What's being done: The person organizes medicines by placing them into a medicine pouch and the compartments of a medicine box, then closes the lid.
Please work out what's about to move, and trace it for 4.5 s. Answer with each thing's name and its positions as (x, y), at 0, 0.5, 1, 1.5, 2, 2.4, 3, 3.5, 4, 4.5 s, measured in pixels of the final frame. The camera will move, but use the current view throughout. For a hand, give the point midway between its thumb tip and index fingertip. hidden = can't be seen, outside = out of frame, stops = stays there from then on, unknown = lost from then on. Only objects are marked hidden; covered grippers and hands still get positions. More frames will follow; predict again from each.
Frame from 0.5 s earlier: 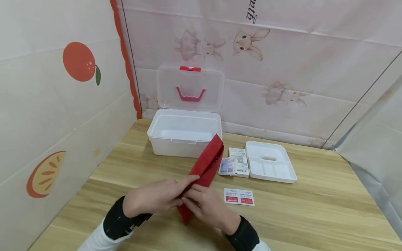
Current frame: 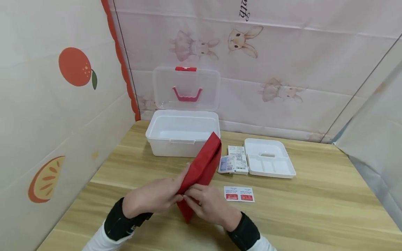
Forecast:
left hand: (185, 183) (177, 199) (176, 199) (176, 198) (176, 198) (176, 199) (180, 194) (179, 197) stops
right hand: (181, 198) (178, 199) (182, 197) (184, 195) (188, 192) (188, 192) (184, 194) (187, 191) (189, 188) (191, 187)

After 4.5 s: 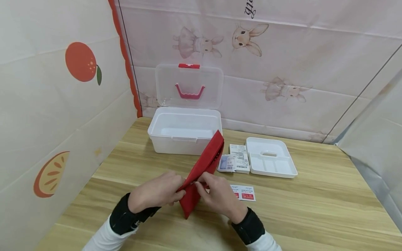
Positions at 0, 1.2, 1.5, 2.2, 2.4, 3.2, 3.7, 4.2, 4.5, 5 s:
left hand: (181, 195) (182, 195) (182, 195) (182, 196) (182, 196) (181, 197) (180, 197) (181, 198) (185, 198) (189, 174)
right hand: (193, 185) (198, 180) (199, 178) (201, 176) (201, 176) (205, 174) (209, 172) (210, 170) (208, 171) (207, 170)

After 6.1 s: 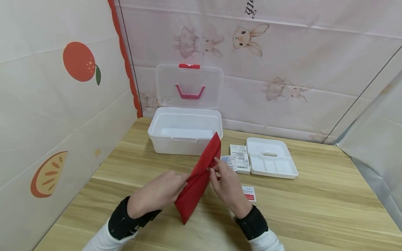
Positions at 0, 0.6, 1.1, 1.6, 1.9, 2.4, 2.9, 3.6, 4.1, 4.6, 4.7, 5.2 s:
left hand: (188, 188) (187, 188) (185, 189) (184, 190) (184, 192) (182, 193) stops
right hand: (208, 170) (210, 168) (212, 167) (214, 167) (215, 166) (218, 165) (220, 164) (222, 163) stops

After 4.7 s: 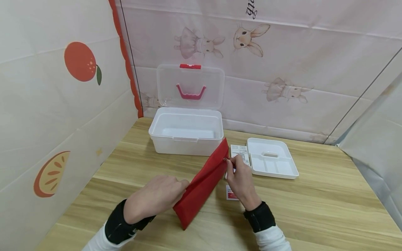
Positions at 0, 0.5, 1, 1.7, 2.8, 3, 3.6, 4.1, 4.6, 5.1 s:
red zippered medicine pouch: (203, 183) (203, 184) (204, 185) (205, 186) (206, 187) (208, 189) (217, 195) (221, 198) (218, 196) (216, 181)
left hand: (183, 194) (182, 194) (182, 194) (180, 196) (181, 199) (185, 203) (204, 207) (211, 174) (208, 163) (187, 152)
right hand: (224, 162) (226, 162) (229, 161) (233, 159) (237, 157) (237, 157) (239, 153) (237, 155) (227, 157) (223, 165)

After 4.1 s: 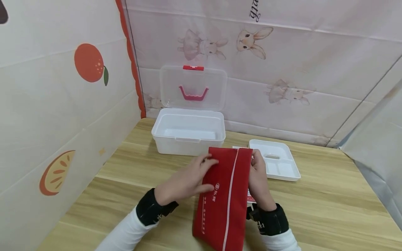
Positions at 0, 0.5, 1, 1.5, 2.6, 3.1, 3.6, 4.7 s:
red zippered medicine pouch: (223, 199) (220, 197) (218, 182) (214, 146) (185, 103) (186, 106) (187, 108) (192, 119)
left hand: (213, 175) (210, 164) (189, 153) (172, 130) (151, 113) (154, 111) (158, 109) (166, 116)
right hand: (239, 156) (230, 158) (225, 166) unknown

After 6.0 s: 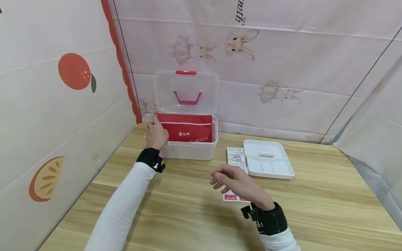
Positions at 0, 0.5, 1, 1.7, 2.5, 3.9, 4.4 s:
left hand: (158, 123) (165, 128) (167, 131) (170, 132) (179, 126) (219, 165) (215, 165)
right hand: (210, 176) (209, 176) (209, 177) (209, 177) (207, 179) (214, 175) (245, 159)

